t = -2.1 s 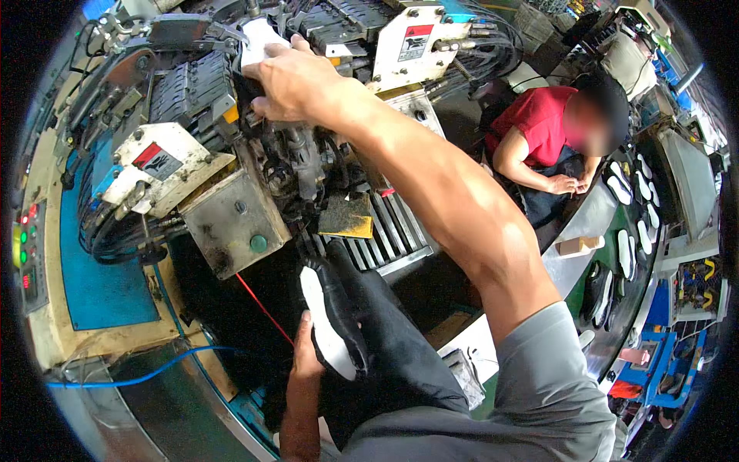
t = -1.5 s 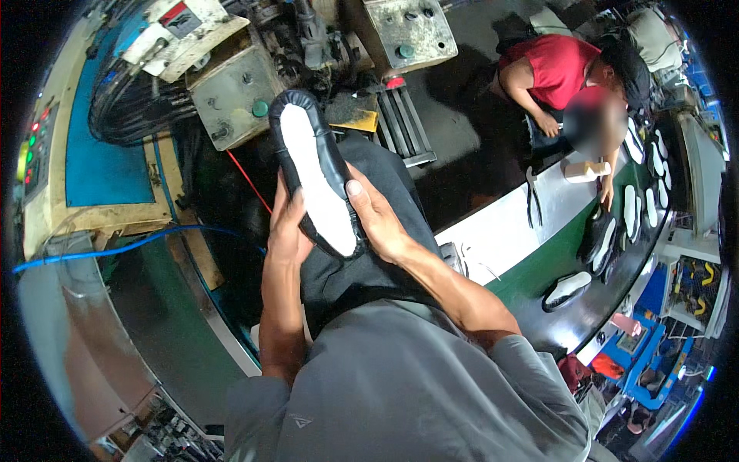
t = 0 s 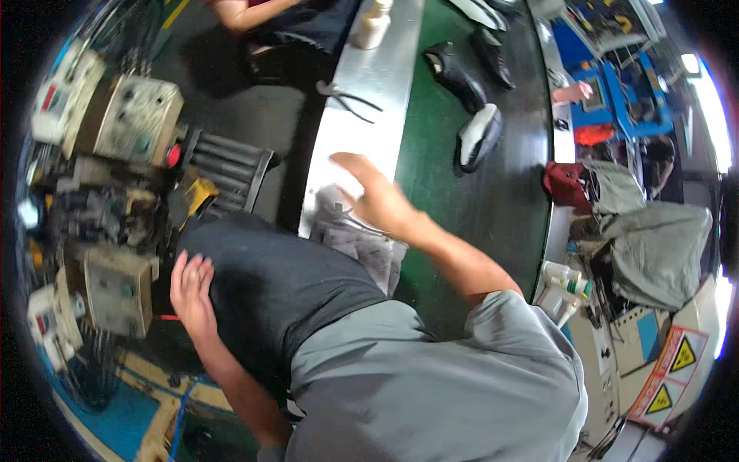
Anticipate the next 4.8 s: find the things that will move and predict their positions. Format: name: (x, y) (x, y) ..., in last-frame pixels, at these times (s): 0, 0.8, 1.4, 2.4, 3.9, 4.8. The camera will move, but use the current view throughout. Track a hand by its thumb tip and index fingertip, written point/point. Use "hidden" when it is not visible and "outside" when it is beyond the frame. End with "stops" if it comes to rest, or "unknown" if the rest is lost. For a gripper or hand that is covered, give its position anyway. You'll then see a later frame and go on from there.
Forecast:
black shoe with white insole: (479, 137) (459, 180) (224, 244) (217, 330) (233, 302) (234, 286)
left hand: (189, 270)/(185, 254) (264, 228)/(261, 211) (225, 255)/(216, 228) (184, 299)/(175, 273) (204, 271)/(196, 257) (259, 296)/(230, 281)
right hand: (347, 194)/(343, 166) (454, 180)/(474, 183) (247, 219)/(249, 203) (207, 309)/(188, 259) (216, 276)/(195, 246) (277, 277)/(267, 244)

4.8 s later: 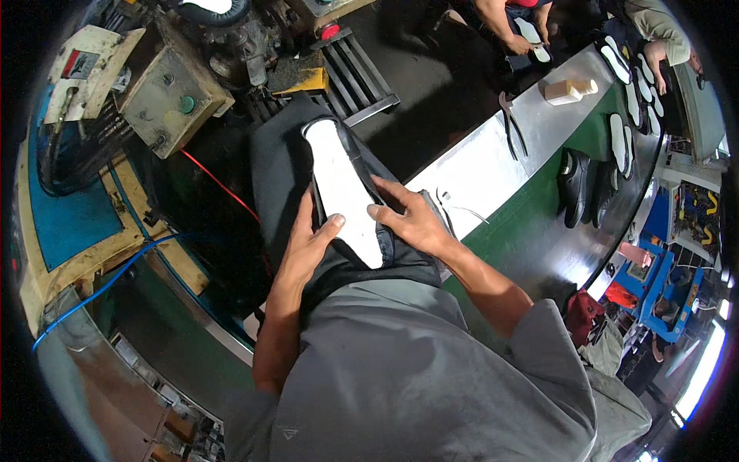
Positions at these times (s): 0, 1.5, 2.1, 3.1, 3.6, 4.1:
black shoe with white insole: (212, 7) (157, 74) (221, 219) (267, 161) (235, 154) (258, 154)
black shoe with white insole: (345, 193) outside outside hidden hidden hidden
left hand: (341, 216)/(315, 180) (131, 90)/(165, 65) (180, 233)/(227, 199) (235, 153)/(270, 145) (204, 150)/(240, 137) (242, 202)/(233, 149)
right hand: (372, 214)/(377, 177) (229, 33)/outside (201, 42)/(184, 5) outside (214, 43)/outside (284, 156)/(281, 139)

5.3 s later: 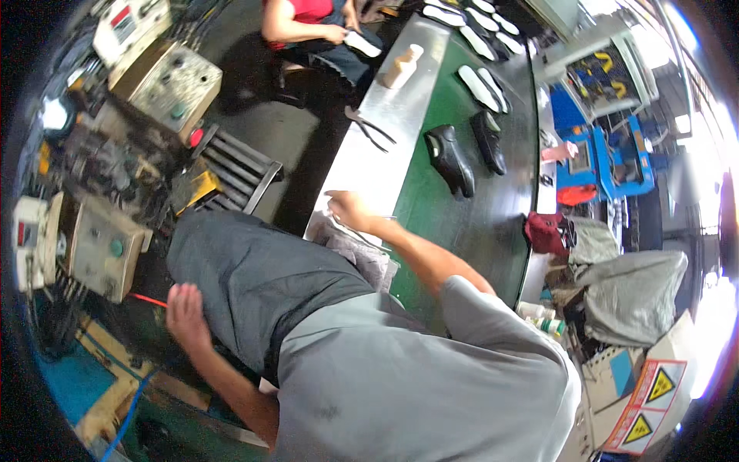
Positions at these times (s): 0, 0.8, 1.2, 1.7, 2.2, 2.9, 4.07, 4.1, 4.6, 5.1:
black shoe with white insole: (450, 161) (440, 178) (326, 204) (243, 282) (253, 279) (252, 287) (261, 283) (261, 282) (239, 270) (241, 248)
left hand: (185, 299)/(181, 283) (260, 228)/(258, 219) (260, 168)/(278, 166) (201, 269)/(189, 250) (211, 282)/(190, 253) (202, 275)/(195, 257) (217, 265)/(206, 242) (217, 266)/(207, 244) (201, 251)/(196, 236) (195, 241)/(191, 235)
right hand: (328, 206)/(325, 196) (438, 193)/(440, 196) (361, 249)/(375, 203) (271, 301)/(256, 258) (224, 284)/(206, 238) (219, 290)/(199, 256) (230, 262)/(228, 240) (229, 264)/(229, 240) (279, 310)/(239, 281) (289, 288)/(257, 277)

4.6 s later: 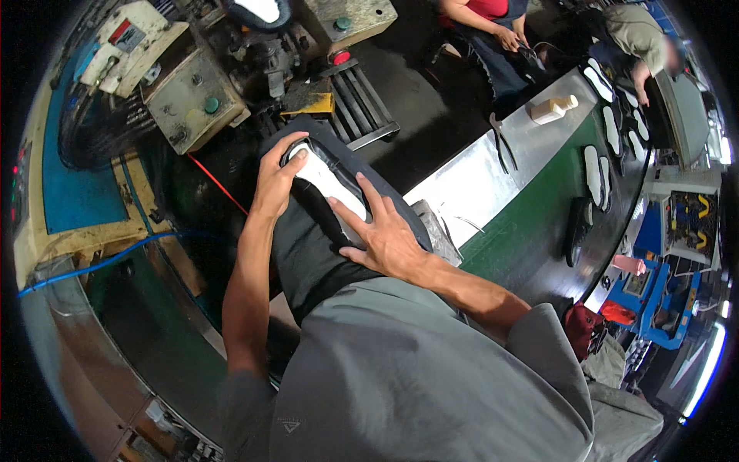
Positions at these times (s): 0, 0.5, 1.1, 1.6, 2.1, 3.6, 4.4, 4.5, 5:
black shoe with white insole: (259, 12) (259, 12) (259, 12) (193, 32) (202, 182) (286, 160) (316, 174) (317, 176) (322, 177)
black shoe with white insole: (329, 193) (343, 171) (374, 113) outside outside hidden hidden hidden hidden
silver lasting pliers: (457, 221) (457, 221) (457, 221) (457, 221) (457, 221) (457, 221) (457, 221) (449, 213) (364, 184)
left hand: (306, 153)/(308, 138) (301, 142)/(300, 134) (223, 51)/(217, 52) (179, 61)/(196, 53) (177, 205)/(220, 173) (268, 167)/(274, 161) (310, 201)/(297, 180) (314, 203)/(298, 182) (343, 216)/(300, 181)
right hand: (346, 252)/(330, 201) (367, 237)/(346, 209) (387, 188)/(375, 149) (278, 26)/outside (239, 36)/outside (209, 3)/outside (452, 234)/(455, 213) (455, 229)/(456, 211) (380, 212)/(375, 201)

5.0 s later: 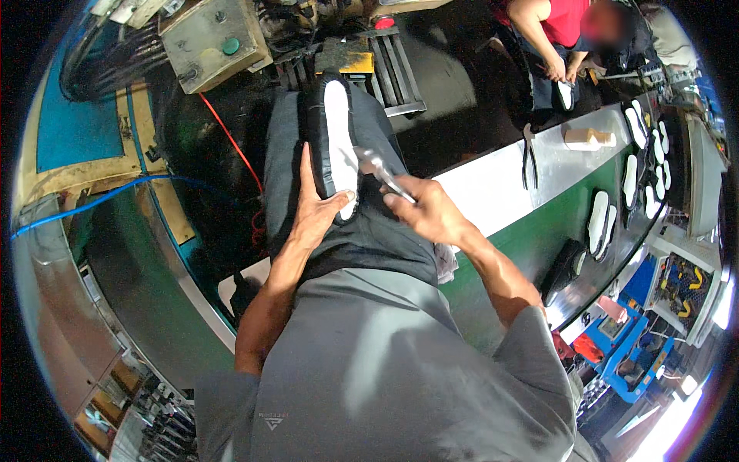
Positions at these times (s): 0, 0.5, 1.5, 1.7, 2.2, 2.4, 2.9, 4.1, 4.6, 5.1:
black shoe with white insole: (336, 148) (336, 149) (105, 227) (105, 227) (105, 227) (105, 227) hidden hidden hidden hidden
black shoe with white insole: hidden hidden hidden hidden hidden hidden hidden (349, 143) (344, 162) (340, 161)
silver lasting pliers: (386, 177) (340, 180) (306, 165) (319, 164) (350, 147) (351, 151) (352, 147) (402, 130) (376, 165) (383, 172)
left hand: (350, 194)/(311, 145) (345, 201)/(310, 149) (168, 186)/(165, 175) (247, 142)/(249, 133) (289, 127)/(294, 113) (270, 102)/(273, 90) outside (350, 169)/(319, 125) (352, 200)/(322, 153) (347, 211)/(319, 152)
right hand: (391, 202)/(387, 188) (383, 186)/(388, 170) (366, 180)/(370, 168) (350, 191)/(354, 178) (358, 181)/(365, 169) (356, 182)/(364, 171) (355, 181)/(364, 171) (409, 163)/(416, 149) (389, 184)/(395, 171) (404, 183)/(407, 174)

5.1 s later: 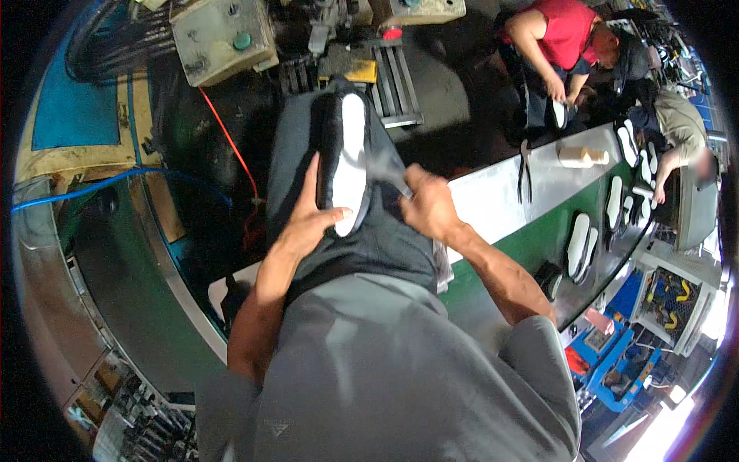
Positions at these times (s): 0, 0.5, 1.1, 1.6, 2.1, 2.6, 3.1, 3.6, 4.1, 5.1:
black shoe with white insole: (348, 164) (283, 176) (109, 229) hidden hidden hidden hidden hidden hidden hidden
black shoe with white insole: (548, 281) (548, 281) (548, 281) (548, 281) (533, 295) (512, 297) (523, 230) (372, 159) (370, 173) (369, 185)
silver lasting pliers: (391, 177) (415, 162) (408, 168) (464, 216) stops
left hand: (348, 215)/(323, 155) (287, 223)/(294, 176) (134, 229)/(117, 224) (350, 129)/(356, 114) (283, 138)/(286, 127) (378, 149)/(385, 136) (474, 209)/(475, 180) (339, 186)/(356, 154) (345, 213)/(345, 161) (340, 128)/(339, 101)
right hand: (406, 191)/(409, 182) (402, 187)/(403, 181) (403, 189)/(405, 185) (448, 221)/(451, 222) (520, 297)/(529, 301) (499, 290)/(502, 307) (509, 246)/(490, 212) (401, 164)/(384, 158) (398, 170)/(380, 184) (341, 154)/(361, 107)

